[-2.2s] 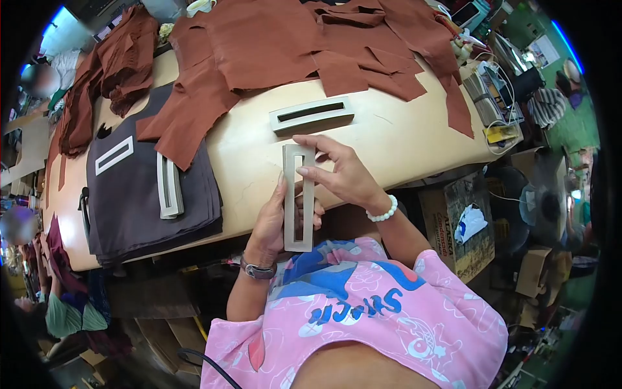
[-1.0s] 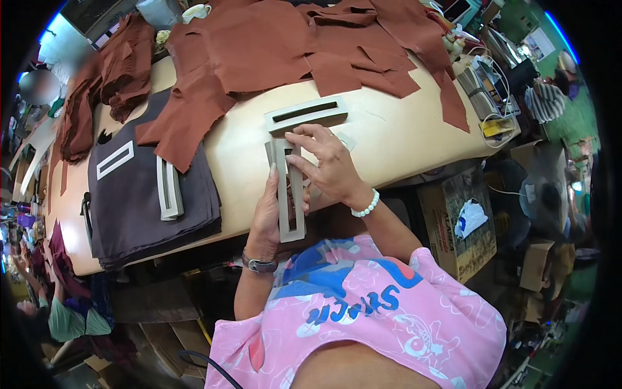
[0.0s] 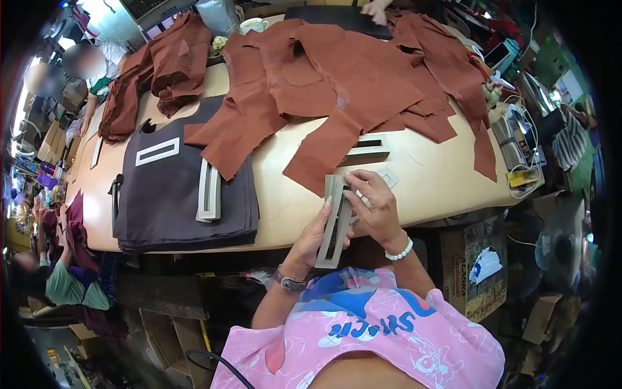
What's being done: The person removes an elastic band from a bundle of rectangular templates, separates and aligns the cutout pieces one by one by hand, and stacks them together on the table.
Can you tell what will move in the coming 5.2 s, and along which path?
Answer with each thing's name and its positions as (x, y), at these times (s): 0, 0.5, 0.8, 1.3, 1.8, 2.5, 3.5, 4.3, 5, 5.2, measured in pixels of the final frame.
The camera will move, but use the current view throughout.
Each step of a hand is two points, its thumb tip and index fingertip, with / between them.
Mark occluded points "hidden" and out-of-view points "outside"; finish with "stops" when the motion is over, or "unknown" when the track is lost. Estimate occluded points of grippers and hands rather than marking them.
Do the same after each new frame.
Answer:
bundle of grey slotted templates: (335, 222) (308, 225) (332, 222) (336, 221) (303, 228) (338, 223) (335, 226) (345, 219) (348, 219) (350, 219)
thick stack of grey slotted templates: (365, 149) (365, 149) (365, 149) (365, 149) (365, 149) (374, 152) (376, 157) (483, 146) (494, 157) (492, 158)
left hand: (323, 200)/(349, 212) (291, 204)/(321, 214) (318, 200)/(347, 214) (325, 199)/(350, 211) (288, 207)/(320, 216) (328, 199)/(356, 214) (321, 203)/(350, 218) (329, 197)/(359, 212) (331, 197)/(363, 212) unknown
right hand: (348, 196)/(350, 179) (395, 169)/(397, 169) (374, 183)/(379, 172) (353, 197)/(356, 184) (395, 176)/(401, 171) (373, 154)/(378, 134) (382, 161)/(376, 144) (476, 168)/(483, 162) (489, 172)/(503, 164) (489, 169)/(500, 157)

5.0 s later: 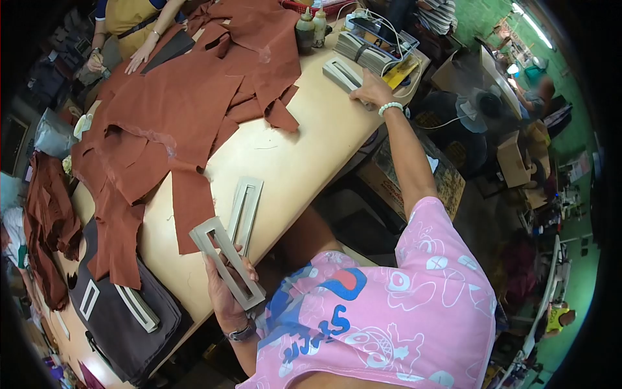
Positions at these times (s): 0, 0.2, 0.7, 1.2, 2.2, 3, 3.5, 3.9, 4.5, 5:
bundle of grey slotted templates: (228, 264) (231, 261) (237, 256) (236, 264) (236, 264) (230, 266) (211, 282) (225, 267) (215, 283) (230, 267)
right hand: (354, 96)/(366, 77) (354, 93)/(359, 73) (288, 139)/(287, 107) (228, 232)/(222, 221) (229, 233)/(223, 223) (221, 238)/(212, 223) (245, 174)/(246, 174) (216, 231)/(212, 214) (248, 187)/(249, 183) (220, 240)/(216, 227)

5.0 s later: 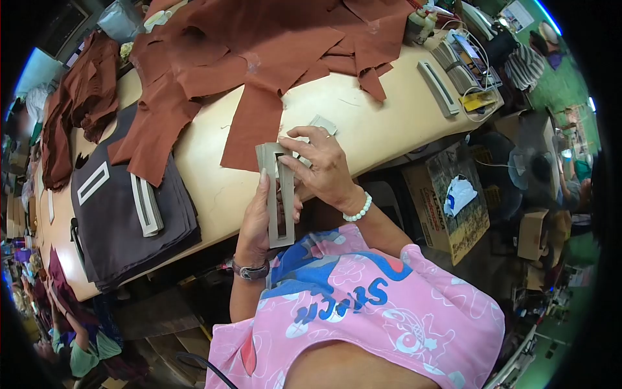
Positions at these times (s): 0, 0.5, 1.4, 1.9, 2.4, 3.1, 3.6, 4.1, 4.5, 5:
bundle of grey slotted templates: (279, 194) (243, 209) (250, 205) (290, 197) (280, 206) (290, 197) (244, 210) (281, 198) (244, 211) (277, 199)
left hand: (259, 173)/(295, 181) (221, 193)/(256, 193) (227, 190)/(264, 191) (272, 177)/(305, 186) (260, 186)/(297, 194) (271, 174)/(306, 185) (221, 195)/(258, 196) (261, 177)/(296, 186) (220, 194)/(257, 195) (258, 178)/(296, 188)
right hand: (286, 161)/(287, 146) (328, 125)/(335, 122) (327, 122)/(328, 120) (296, 161)/(297, 146) (320, 131)/(321, 129) (297, 159)/(295, 144) (322, 126)/(326, 122) (286, 159)/(286, 149) (320, 126)/(323, 124) (285, 166)/(286, 150)

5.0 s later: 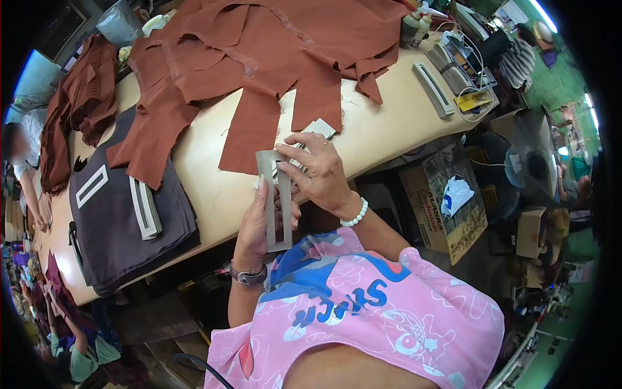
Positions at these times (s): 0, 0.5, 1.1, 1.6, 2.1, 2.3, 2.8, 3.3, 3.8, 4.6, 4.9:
bundle of grey slotted templates: (276, 200) (233, 217) (273, 203) (239, 213) (279, 201) (276, 205) (239, 212) (276, 195) (279, 202) (239, 184) (265, 180)
loose pile of grey slotted templates: (305, 144) (305, 144) (305, 144) (305, 144) (305, 144) (305, 144) (305, 144) (305, 144) (305, 144) (288, 166) (290, 170)
left hand: (257, 179)/(294, 189) (210, 203)/(247, 202) (254, 183)/(290, 191) (217, 199)/(255, 200) (260, 183)/(294, 190) (256, 187)/(289, 195) (216, 199)/(254, 201) (257, 175)/(291, 184) (261, 183)/(296, 195) (274, 200)/(251, 195) (281, 203)/(258, 187)
right hand: (283, 168)/(284, 151) (318, 130)/(321, 129) (286, 170)/(287, 157) (323, 130)/(328, 124) (284, 172)/(284, 153) (287, 175)/(290, 165) (315, 128)/(322, 128) (281, 161)/(283, 146) (291, 158)/(291, 159) (312, 135)/(320, 120) (310, 159)/(289, 135)

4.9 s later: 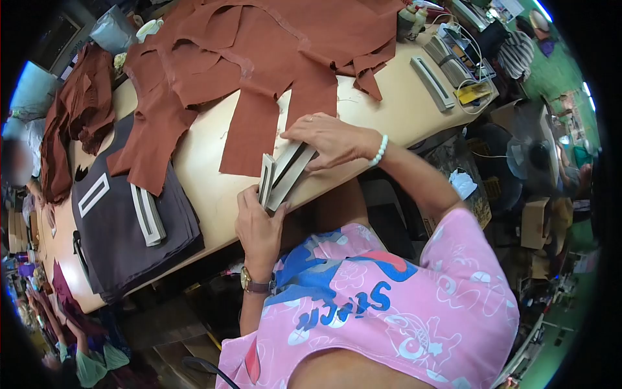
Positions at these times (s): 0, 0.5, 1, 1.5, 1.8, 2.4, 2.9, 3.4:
bundle of grey slotted templates: (266, 182) (219, 197) (206, 213) (213, 204) (215, 204) (218, 200) (225, 200) (244, 202)
loose pile of grey slotted templates: (291, 170) (262, 179) (245, 194) (255, 188) (252, 194) (260, 192) (444, 65) (436, 77)
left hand: (283, 204)/(260, 189) (247, 200)/(218, 186) (220, 226)/(211, 208) (228, 216)/(216, 197) (221, 218)/(213, 200) (225, 217)/(218, 198) (249, 203)/(238, 186) (266, 203)/(257, 185)
right hand: (310, 159)/(288, 135) (291, 162)/(283, 150) (277, 182)/(266, 172) (288, 175)/(270, 159) (292, 181)/(269, 169) (307, 182)/(285, 169) (459, 84)/(458, 76) (453, 94)/(450, 88)

